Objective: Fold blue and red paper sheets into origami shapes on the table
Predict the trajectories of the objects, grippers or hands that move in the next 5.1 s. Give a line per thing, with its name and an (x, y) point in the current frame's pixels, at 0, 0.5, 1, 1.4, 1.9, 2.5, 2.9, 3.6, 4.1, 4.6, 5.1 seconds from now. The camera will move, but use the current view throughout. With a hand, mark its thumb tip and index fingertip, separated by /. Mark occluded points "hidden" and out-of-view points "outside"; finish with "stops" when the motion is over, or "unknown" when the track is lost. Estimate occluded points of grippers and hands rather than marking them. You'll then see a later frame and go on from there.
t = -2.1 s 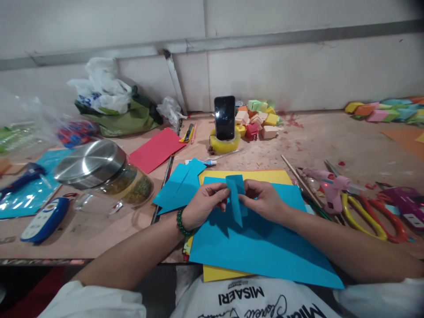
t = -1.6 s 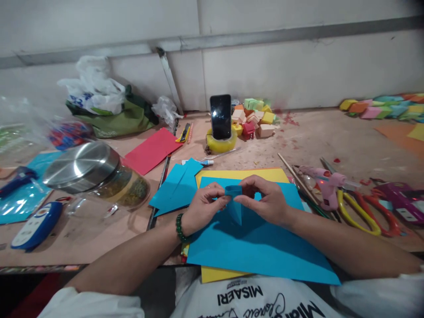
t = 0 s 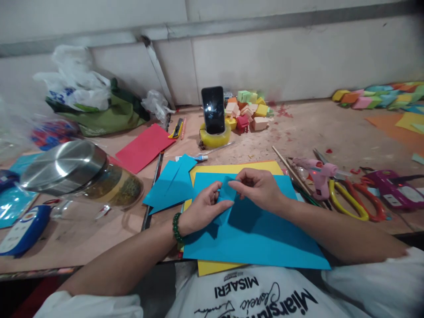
folded blue origami paper: (224, 196) (227, 194) (226, 196) (227, 195) (227, 193) stops
left hand: (237, 200)/(227, 195) (222, 198)/(224, 187) (221, 196)/(225, 188) (225, 213)/(228, 207) (223, 208)/(218, 211) (222, 207)/(217, 213) (222, 208)/(218, 212) (221, 200)/(228, 191) (222, 202)/(227, 190) (217, 200)/(227, 190) (218, 200)/(223, 193)
right hand: (228, 183)/(238, 189) (236, 182)/(245, 187) (235, 186)/(246, 188) (236, 186)/(246, 188) (235, 185)/(246, 189) (237, 189)/(243, 189) (238, 190)/(245, 190) (238, 190)/(239, 181) (228, 182)/(238, 175) (238, 178)/(237, 172) (230, 182)/(235, 171)

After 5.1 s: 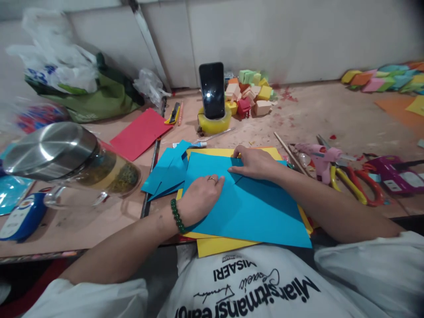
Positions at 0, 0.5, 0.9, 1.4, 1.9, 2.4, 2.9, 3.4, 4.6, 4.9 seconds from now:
folded blue origami paper: (228, 178) (225, 177) (226, 177) (223, 183) (224, 182) (223, 181) (224, 181) (226, 174) (218, 177) (217, 176)
left hand: (216, 187)/(222, 180) (212, 189)/(217, 183) (209, 193)/(209, 198) (206, 196)/(212, 187) (207, 195)/(213, 188) (207, 197)/(211, 195) (207, 197)/(209, 202) (224, 191)/(220, 181) (220, 172)/(202, 183) (220, 170)/(197, 183)
right hand: (229, 169)/(234, 158) (222, 174)/(227, 155) (236, 165)/(233, 153) (221, 175)/(224, 177) (225, 174)/(231, 172) (220, 173)/(227, 169) (229, 171)/(234, 165) (230, 158)/(235, 161) (228, 166)/(221, 153) (219, 183)/(223, 169)

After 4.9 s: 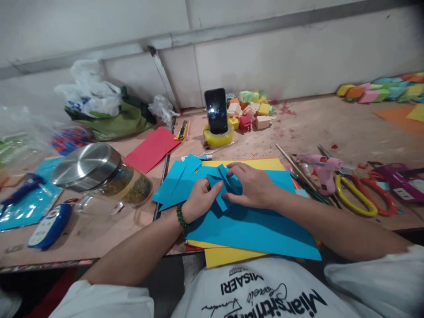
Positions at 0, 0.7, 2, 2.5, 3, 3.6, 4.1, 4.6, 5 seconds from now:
folded blue origami paper: (223, 185) (233, 185) (235, 184) (229, 187) (231, 187) (233, 185) stops
left hand: (226, 180)/(205, 192) (233, 209)/(235, 194) (220, 194)/(230, 192) (221, 187)/(227, 178) (230, 200)/(231, 190) (230, 206)/(225, 187) (233, 206)/(235, 201) stops
right hand: (225, 192)/(229, 179) (239, 178)/(233, 160) (254, 196)/(237, 187) (249, 189)/(244, 193) (236, 195)/(238, 179) (248, 183)/(251, 171) (240, 189)/(245, 175) (235, 180)/(239, 173) (240, 181)/(241, 181)

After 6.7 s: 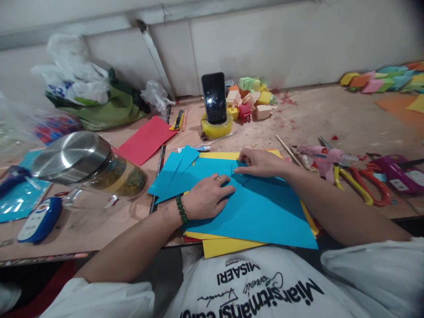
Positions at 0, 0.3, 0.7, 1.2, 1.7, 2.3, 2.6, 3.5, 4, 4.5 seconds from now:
left hand: (228, 198)/(234, 192) (228, 198)/(234, 192) (228, 199)/(234, 192) (229, 198)/(234, 192) (229, 199)/(235, 191) (231, 197)/(240, 189) (229, 197)/(240, 189) (230, 197)/(240, 189) (229, 197)/(241, 190) (229, 197)/(242, 184)
right hand: (236, 171)/(240, 163) (239, 168)/(240, 162) (240, 168)/(240, 162) (239, 171)/(241, 170) (238, 171)/(241, 171) (242, 171)/(241, 170) (238, 172)/(241, 173) (238, 172)/(242, 174) (238, 172)/(242, 174) (241, 171)/(242, 161)

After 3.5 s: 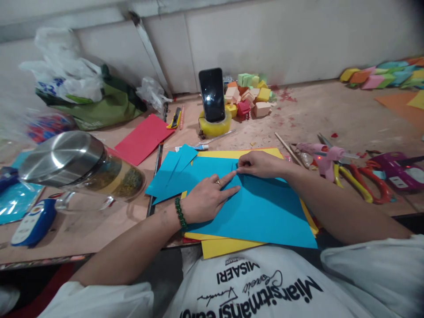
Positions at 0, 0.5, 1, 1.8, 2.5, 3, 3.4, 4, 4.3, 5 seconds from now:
folded blue origami paper: (232, 177) (232, 176) (232, 176) (233, 176) (232, 177) (227, 173) (236, 180) (223, 191) (219, 177) (222, 170)
left hand: (228, 197)/(239, 189) (228, 197)/(239, 189) (227, 197)/(240, 183) (228, 197)/(243, 186) (229, 201)/(242, 192) (227, 195)/(226, 178) (220, 186)/(225, 189) (206, 180)/(213, 187) (197, 166)/(212, 159) (213, 175)/(214, 165)
right hand: (236, 171)/(241, 173) (237, 171)/(240, 173) (240, 170)/(240, 160) (246, 179)/(244, 160) (239, 162)/(238, 155) (231, 172)/(231, 162) (234, 151)/(229, 152) (238, 175)/(219, 180) (236, 178)/(235, 183) (235, 169)/(230, 163)

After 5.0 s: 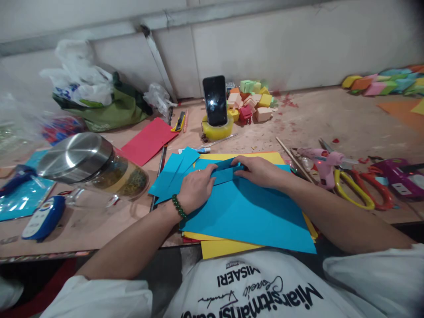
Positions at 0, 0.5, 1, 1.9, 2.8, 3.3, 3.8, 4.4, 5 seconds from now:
folded blue origami paper: (223, 172) (224, 171) (223, 170) (218, 176) (217, 171) (221, 159) (230, 164) (227, 165) (222, 163)
left hand: (214, 177)/(215, 167) (218, 185)/(219, 185) (209, 175)/(209, 170) (218, 172)/(210, 181) (215, 166)/(213, 163) (208, 171)/(201, 137) (215, 179)/(225, 162) (219, 179)/(220, 179) (220, 174)/(215, 168)
right hand: (237, 171)/(232, 166) (231, 177)/(239, 165) (239, 174)/(237, 164) (227, 177)/(222, 159) (228, 180)/(223, 181) (243, 164)/(233, 168) (247, 167)/(229, 165) (235, 176)/(226, 169) (232, 173)/(227, 173)

